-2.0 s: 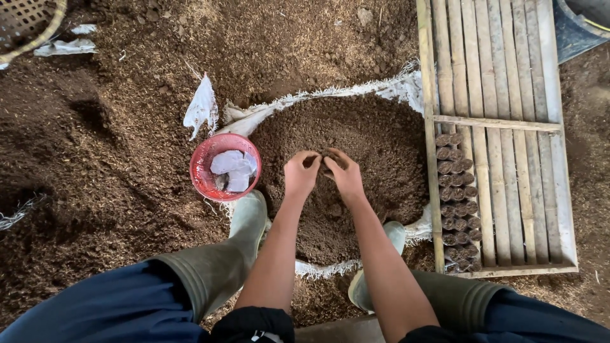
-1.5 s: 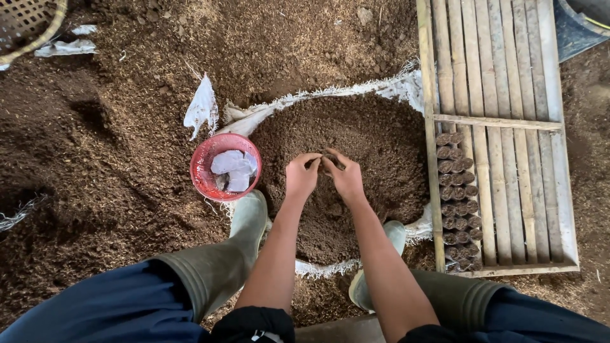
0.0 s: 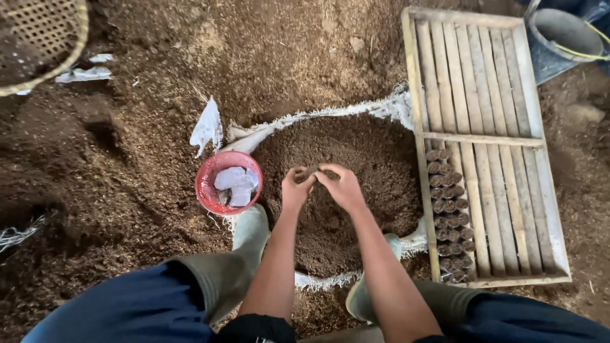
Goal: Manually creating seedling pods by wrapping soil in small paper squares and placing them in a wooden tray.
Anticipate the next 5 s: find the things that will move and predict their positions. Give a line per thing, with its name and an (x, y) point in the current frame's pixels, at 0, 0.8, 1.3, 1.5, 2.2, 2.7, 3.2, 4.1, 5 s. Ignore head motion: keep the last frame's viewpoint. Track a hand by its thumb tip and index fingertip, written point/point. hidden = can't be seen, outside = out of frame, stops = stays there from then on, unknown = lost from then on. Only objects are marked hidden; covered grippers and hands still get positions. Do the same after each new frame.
small wrapped soil seedling pod: (308, 173) (306, 169) (314, 165) (316, 163) (319, 168) (317, 163) (315, 161) (318, 162) (321, 163)
left hand: (316, 174)/(306, 171) (312, 171)/(306, 164) (323, 166)/(316, 159) (323, 164)/(315, 154) (327, 172)/(319, 161) (326, 162)/(313, 160) (328, 166)/(315, 153) (326, 165)/(320, 155) (329, 170)/(323, 155)
right hand: (313, 174)/(319, 170) (317, 173)/(319, 169) (321, 173)/(322, 168) (324, 171)/(324, 166) (328, 169)/(328, 166) (329, 167)/(329, 164) (327, 163)/(328, 160) (327, 168)/(329, 166) (325, 164)/(331, 157)

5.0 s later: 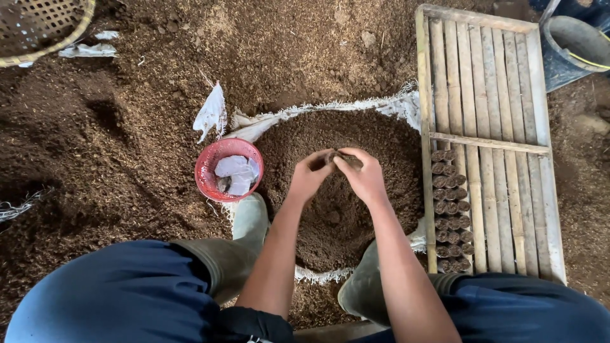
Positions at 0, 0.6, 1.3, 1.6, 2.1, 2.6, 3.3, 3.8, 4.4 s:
small wrapped soil seedling pod: (330, 159) (311, 168) (305, 174) (309, 179) (312, 178) (312, 177) (317, 169) (320, 163) (318, 161)
left hand: (337, 166)/(331, 150) (316, 175)/(310, 158) (311, 181)/(304, 166) (315, 187)/(312, 170) (317, 185)/(312, 169) (314, 187)/(312, 167) (327, 182)/(319, 167) (323, 161)/(326, 156) (313, 169)/(322, 149)
right hand: (334, 160)/(340, 153) (335, 183)/(336, 180) (311, 191)/(317, 194) (317, 164)/(331, 168) (323, 168)/(323, 167) (331, 168)/(334, 167) (314, 158)/(322, 164) (313, 155)/(325, 155) (315, 145)/(320, 151)

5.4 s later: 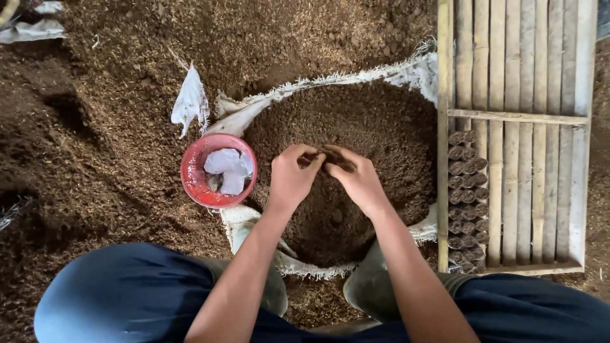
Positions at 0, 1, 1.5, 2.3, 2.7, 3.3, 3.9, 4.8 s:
left hand: (320, 157)/(316, 152) (322, 160)/(326, 162) (318, 148)/(321, 144) (317, 156)/(317, 152) (320, 155)/(316, 150) (328, 167)/(327, 143) (331, 164)/(330, 144) (332, 165)/(329, 142)
right hand: (324, 165)/(324, 149) (326, 149)/(332, 141) (328, 150)/(329, 141) (327, 153)/(320, 145) (328, 152)/(312, 146) (327, 151)/(323, 141) (319, 156)/(324, 148) (317, 156)/(322, 149)

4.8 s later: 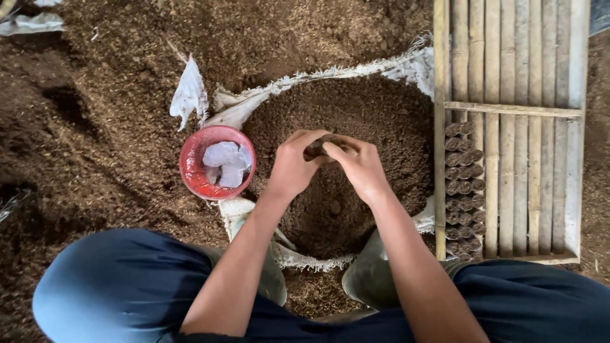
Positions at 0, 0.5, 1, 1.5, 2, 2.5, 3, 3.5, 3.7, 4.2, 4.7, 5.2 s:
small wrapped soil seedling pod: (320, 147) (322, 146) (323, 144) (327, 142) (400, 123) (496, 131) (475, 131) stops
left hand: (329, 154)/(326, 131) (327, 154)/(326, 131) (328, 151)/(325, 127) (318, 147)/(318, 127) (324, 153)/(336, 140) (330, 159)/(337, 144) (327, 155)/(329, 142) (323, 156)/(325, 145) stops
right hand: (313, 144)/(319, 138) (326, 136)/(322, 135) (327, 138)/(325, 132) (314, 155)/(322, 130) (390, 132)/(404, 117) (484, 132)/(502, 128) (471, 140)/(483, 129) (470, 145)/(479, 128) (471, 146)/(477, 126) (473, 142)/(478, 124) (473, 142)/(482, 124) (468, 148)/(474, 141)

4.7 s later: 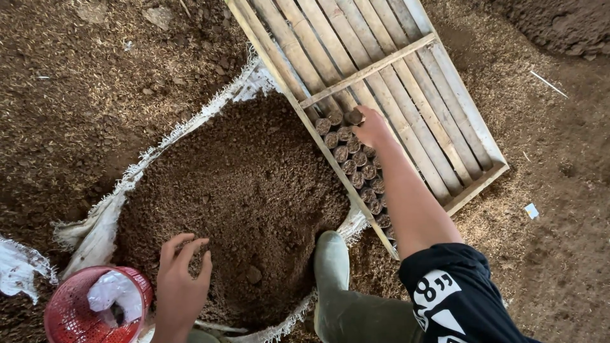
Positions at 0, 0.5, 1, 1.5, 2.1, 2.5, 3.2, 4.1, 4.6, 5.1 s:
left hand: (208, 258)/(205, 242) (209, 256)/(206, 242) (211, 257)/(208, 241) (210, 257)/(208, 242) (214, 253)/(213, 240) (213, 252)/(213, 258) (116, 309)/(120, 295) (128, 301)/(121, 299) (93, 321)/(90, 320) outside
right hand: (358, 131)/(357, 108) (358, 137)/(361, 125) (360, 128)/(353, 114) (355, 122)/(356, 113) (377, 107)/(381, 99) (293, 166)/(294, 169) (218, 235)/(213, 230) (173, 266)/(169, 258) (127, 311)/(131, 295) (98, 334)/(100, 323)

